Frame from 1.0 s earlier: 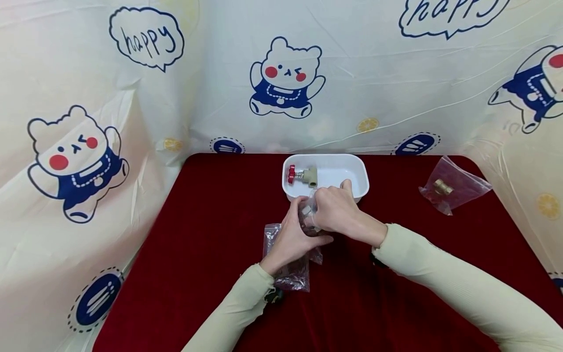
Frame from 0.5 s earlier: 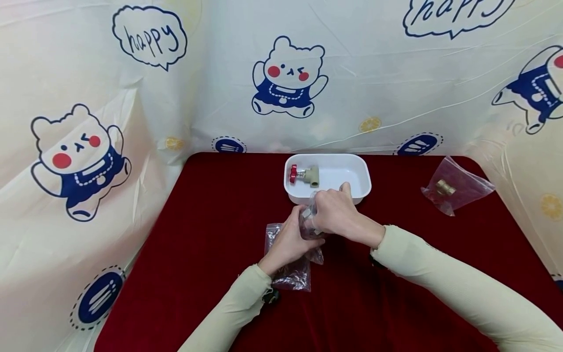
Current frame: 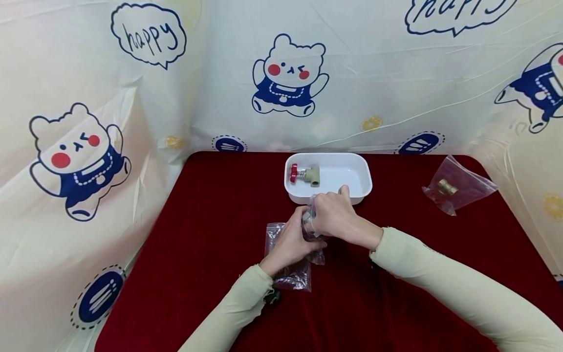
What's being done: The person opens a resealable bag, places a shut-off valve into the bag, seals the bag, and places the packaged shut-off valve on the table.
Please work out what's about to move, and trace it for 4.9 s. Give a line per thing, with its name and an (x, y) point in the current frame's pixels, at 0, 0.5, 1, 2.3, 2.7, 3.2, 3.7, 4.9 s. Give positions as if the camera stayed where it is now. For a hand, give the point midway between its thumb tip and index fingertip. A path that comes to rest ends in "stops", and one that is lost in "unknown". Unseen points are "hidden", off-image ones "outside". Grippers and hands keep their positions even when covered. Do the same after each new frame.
clear resealable bag: (312, 235) (319, 226) (316, 229) (335, 232) (333, 232) (334, 245) (333, 244) (332, 237)
silver shut-off valve with red handwheel: (311, 221) (313, 223) (315, 227) (329, 235) (329, 236) (326, 236) (323, 236) (328, 236)
left hand: (311, 225) (312, 219) (308, 204) (300, 214) (295, 214) stops
right hand: (306, 222) (318, 215) (322, 242) (355, 213) (340, 203) (300, 214) (301, 214) (315, 213)

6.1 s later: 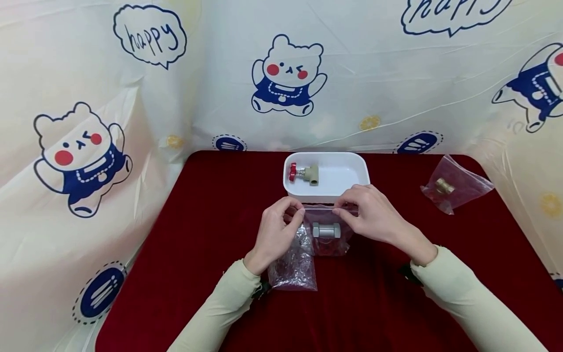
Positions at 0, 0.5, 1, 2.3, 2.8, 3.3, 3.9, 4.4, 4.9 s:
left hand: (296, 211) (295, 211) (292, 210) (315, 210) (315, 209) (296, 211) (295, 214) (282, 218) (280, 223)
right hand: (327, 212) (331, 213) (334, 212) (337, 212) (333, 212) (331, 216) (316, 219) (316, 218) (321, 219)

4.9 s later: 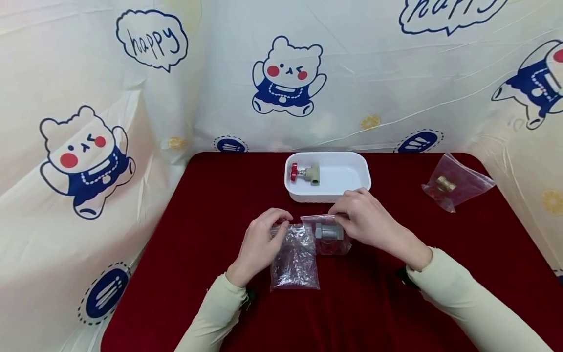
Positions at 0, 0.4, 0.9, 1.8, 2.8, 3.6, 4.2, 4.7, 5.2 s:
clear resealable bag: (330, 235) (333, 230) (352, 224) (381, 209) (415, 193) (431, 189) (431, 188) (436, 187) (436, 187)
silver shut-off valve with red handwheel: (329, 234) (335, 230) (354, 224) (382, 211) (416, 195) (431, 192) stops
left hand: (282, 222) (282, 223) (284, 224) (284, 224) (282, 224) (282, 225) (283, 224) (280, 225) (266, 240)
right hand: (322, 218) (329, 215) (351, 208) (385, 195) (423, 177) (443, 172) (443, 173) (415, 184) (341, 240)

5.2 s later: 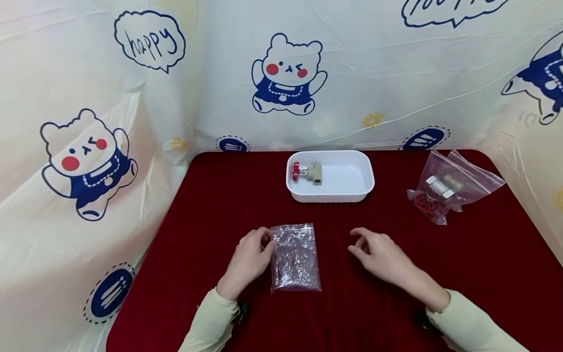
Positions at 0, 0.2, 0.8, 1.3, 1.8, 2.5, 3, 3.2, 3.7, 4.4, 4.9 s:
clear resealable bag: (296, 257) (295, 257) (309, 263) (317, 265) (322, 272) (325, 256) (314, 245) (314, 250) (315, 247) (318, 250) (319, 255)
left hand: (266, 241) (269, 244) (285, 253) (300, 268) (303, 273) (308, 247) (310, 237) (308, 240) (313, 243) (313, 251) (313, 257)
right hand: (343, 240) (333, 251) (331, 255) (333, 238) (330, 245) (337, 235) (320, 255) (318, 259) (310, 247) (313, 251) (315, 258)

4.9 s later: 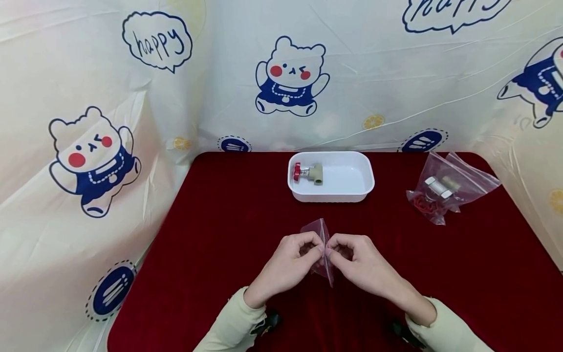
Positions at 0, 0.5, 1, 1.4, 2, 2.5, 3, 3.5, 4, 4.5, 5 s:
left hand: (316, 253) (314, 259) (313, 256) (312, 255) (312, 248) (312, 247) (309, 247) (307, 247) (309, 245) (309, 252) (302, 251)

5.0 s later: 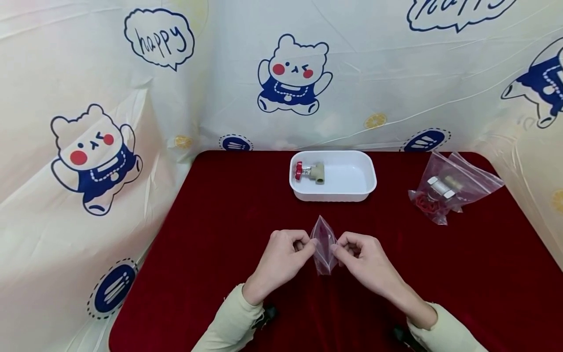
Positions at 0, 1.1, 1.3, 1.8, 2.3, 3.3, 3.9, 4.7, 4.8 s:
clear resealable bag: (324, 246) (327, 238) (326, 236) (319, 232) (321, 233) (314, 230) stops
left hand: (304, 250) (325, 238) (327, 232) (320, 227) (322, 228) (312, 221) (306, 219) stops
right hand: (325, 252) (327, 244) (329, 242) (319, 256) (316, 250) (325, 200) (318, 165) (310, 173) (312, 174)

